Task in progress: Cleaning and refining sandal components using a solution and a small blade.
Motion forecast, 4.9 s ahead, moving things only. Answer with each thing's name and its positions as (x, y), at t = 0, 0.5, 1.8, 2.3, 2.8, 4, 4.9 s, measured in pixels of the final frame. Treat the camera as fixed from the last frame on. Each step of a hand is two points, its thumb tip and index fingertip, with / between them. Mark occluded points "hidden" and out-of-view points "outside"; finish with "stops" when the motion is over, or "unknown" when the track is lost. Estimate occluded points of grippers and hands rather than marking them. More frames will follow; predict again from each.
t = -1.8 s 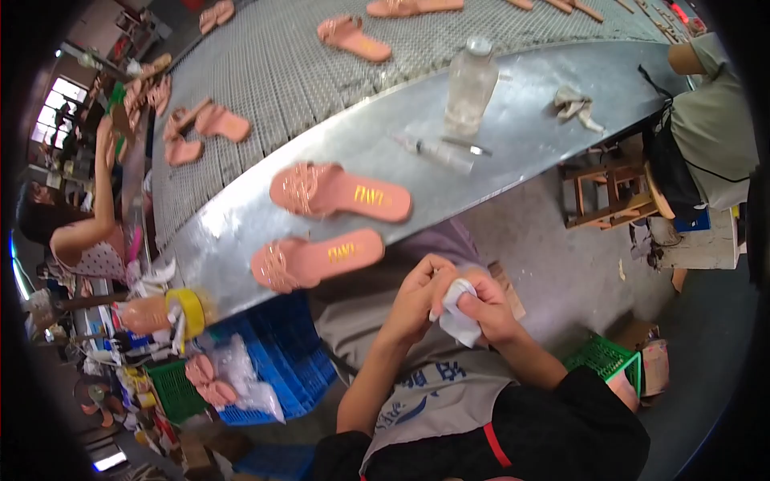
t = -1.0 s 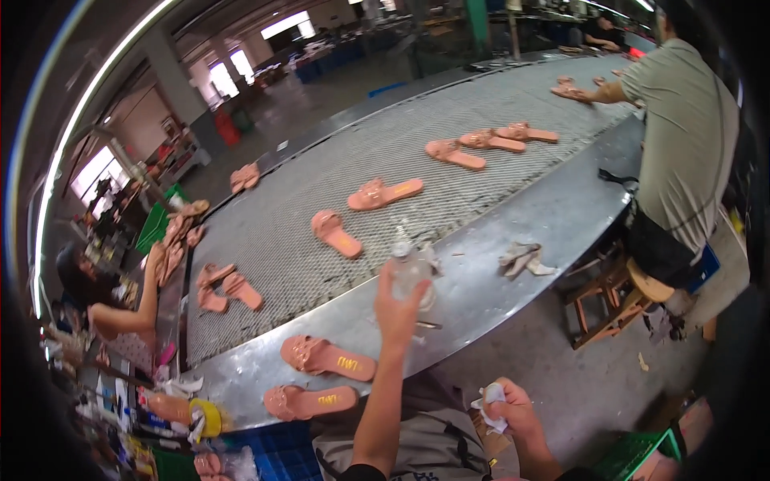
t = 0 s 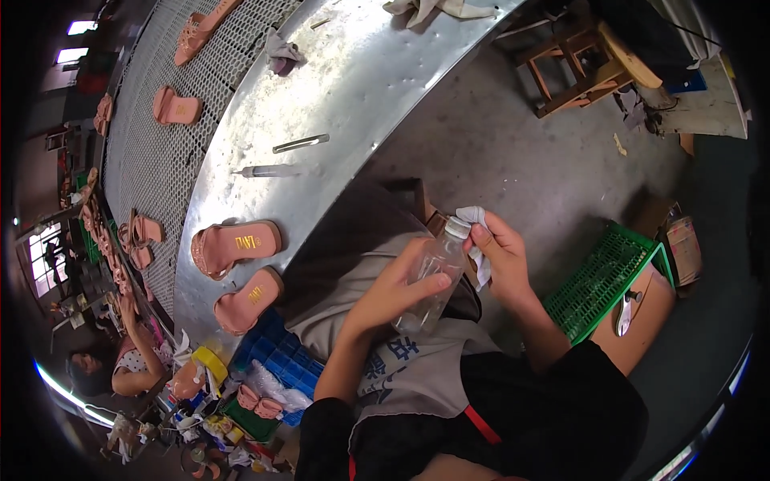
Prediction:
white cloth: (476, 240) (483, 230) (400, 260) (309, 264) (305, 257) (343, 281) (304, 250)
clear plastic bottle: (433, 277) (438, 268) (305, 61) stops
left hand: (448, 280)/(445, 251) (453, 262)/(454, 241) (301, 284)/(259, 259) (306, 279)/(247, 255) (306, 283)/(257, 255) stops
right hand: (476, 227)/(459, 215) (480, 214)/(463, 211) (395, 261)/(383, 241) (323, 276)/(307, 270) (329, 273)/(306, 264) (365, 295)/(340, 281) (302, 264)/(301, 247)

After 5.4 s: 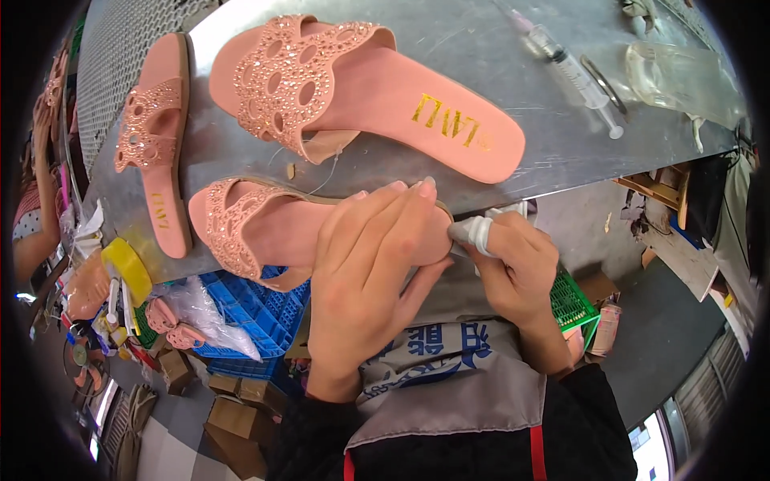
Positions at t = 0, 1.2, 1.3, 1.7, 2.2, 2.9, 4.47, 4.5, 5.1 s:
white cloth: (476, 232) (490, 245) (485, 243) (470, 249) (487, 264) (463, 251) (470, 203) (472, 207) (461, 218)
left hand: (431, 259)/(429, 190) (432, 266)/(419, 188) (433, 268)/(418, 187) (428, 268)/(419, 183) (429, 287)/(423, 201) (432, 277)/(423, 203) (435, 256)/(438, 174) stops
right hand: (469, 244)/(460, 227) (474, 269)/(467, 242) (475, 268)/(465, 238) (477, 284)/(454, 240) (476, 285)/(470, 258) (468, 262)/(460, 244) (467, 223)/(459, 205) (468, 224)/(460, 207) (461, 227)/(458, 215)

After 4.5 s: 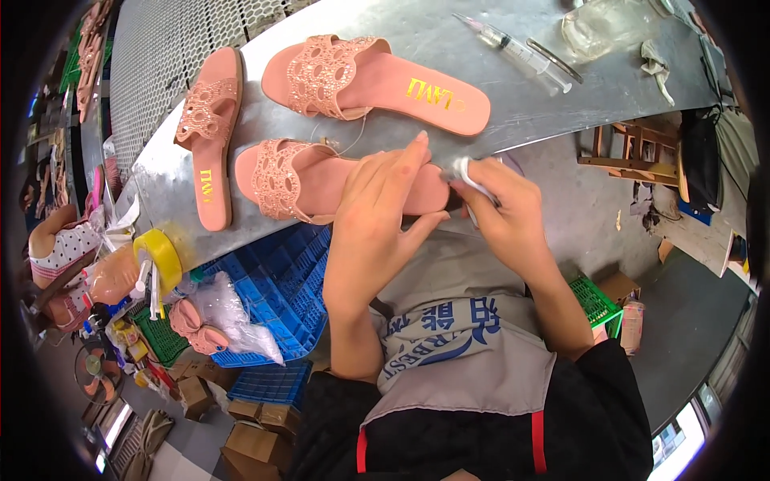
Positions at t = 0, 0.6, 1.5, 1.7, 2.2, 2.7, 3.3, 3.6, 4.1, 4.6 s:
white cloth: (463, 172) (458, 187) (457, 161) (450, 160) (476, 153) (461, 165) (461, 172) (493, 173) (466, 201) (470, 180)
right hand: (463, 188)/(454, 173) (459, 195)/(455, 185) (459, 169)/(466, 156) (457, 164)/(471, 164) (483, 164)/(487, 153) (466, 182)/(464, 165) (471, 197)/(466, 183) (488, 199)/(488, 185) (471, 211)/(466, 201) (468, 191)/(465, 178)

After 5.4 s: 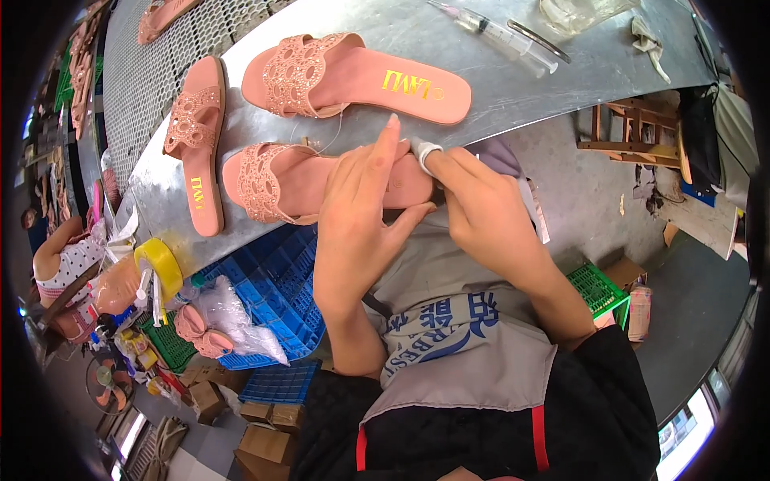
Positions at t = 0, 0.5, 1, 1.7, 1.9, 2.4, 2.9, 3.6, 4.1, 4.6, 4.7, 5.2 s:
white cloth: (425, 154) (443, 180) (439, 175) (454, 20) (441, 27) (443, 56) stops
pink rhinestone sandal: (324, 183) (326, 183) (324, 186) (319, 184) (321, 183) (319, 176) (371, 218) (467, 264) (485, 283) (463, 291) (447, 278) (454, 245)
pink rhinestone sandal: (355, 79) (355, 79) (355, 79) (355, 79) (355, 79) (355, 79) (360, 124) (410, 204) (411, 201) (437, 199) stops
left hand: (422, 208)/(399, 119) (421, 211)/(404, 122) (419, 210)/(404, 128) (412, 153)/(404, 128) (391, 154)/(379, 125) (338, 203)/(353, 146) (393, 247)/(382, 176) (467, 273)/(444, 232) (479, 264)/(440, 207) (482, 268)/(471, 252) (453, 242)/(454, 227) (410, 296)/(417, 258)
right hand: (449, 195)/(431, 167) (459, 212)/(445, 185) (454, 209)/(448, 182) (480, 44)/(471, 13) (487, 31)/(490, 19) (492, 177)/(510, 190) (486, 218)/(479, 152) (488, 217)/(466, 209) (519, 260)/(494, 239) (496, 247)/(480, 224) (478, 225)/(460, 211) (481, 166)/(461, 166)

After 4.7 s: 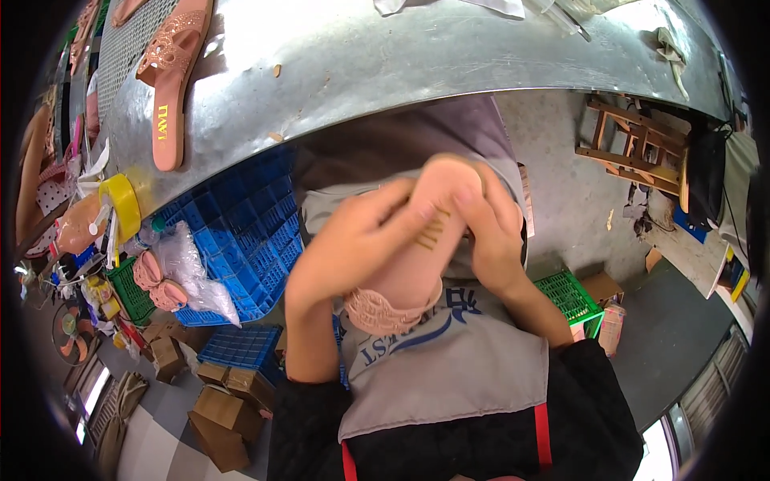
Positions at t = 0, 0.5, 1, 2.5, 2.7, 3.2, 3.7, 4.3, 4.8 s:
pink rhinestone sandal: (417, 249) (431, 212) (421, 221) (422, 221) (423, 230) (418, 227) (420, 228) (426, 234) (420, 228)
left hand: (431, 206)/(434, 193) (372, 264)/(388, 223) (364, 300)/(365, 265) (363, 262)/(359, 220) (364, 266)/(362, 223) (350, 238)/(350, 207) (351, 239)/(351, 208) (355, 239)/(353, 208) (357, 247)/(354, 213)
right hand: (462, 192)/(444, 175) (475, 128)/(453, 126) (472, 131)/(450, 129) (517, 196)/(482, 151) (509, 198)/(495, 164) (520, 200)/(509, 180) (503, 190)/(501, 191) (515, 239)/(500, 200) (499, 183)/(494, 184)

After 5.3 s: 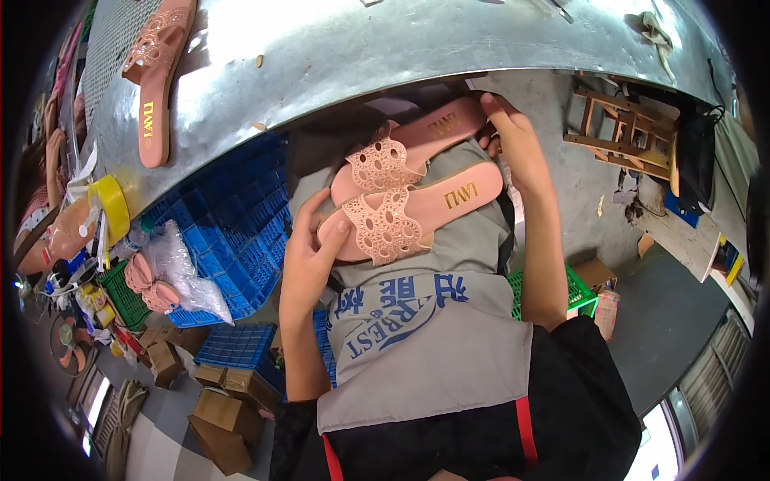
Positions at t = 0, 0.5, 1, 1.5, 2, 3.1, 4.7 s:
pink rhinestone sandal: (409, 214) (407, 230) (407, 224) (408, 225) (412, 233) (351, 230) (391, 214)
pink rhinestone sandal: (411, 147) (407, 162) (426, 149) (417, 146) (414, 161) (417, 179) (435, 201)
left hand: (345, 224)/(326, 191) (337, 231)/(323, 186) (354, 228)/(344, 175) (368, 245)/(336, 169) (371, 245)/(354, 189) (277, 265)/(246, 179) (353, 144)/(397, 126)
right hand: (484, 102)/(473, 116) (506, 179)/(515, 146) (526, 162)/(536, 130) (530, 145)/(524, 123) (522, 152)/(507, 136) (489, 223)/(446, 199) (400, 275)/(395, 253)

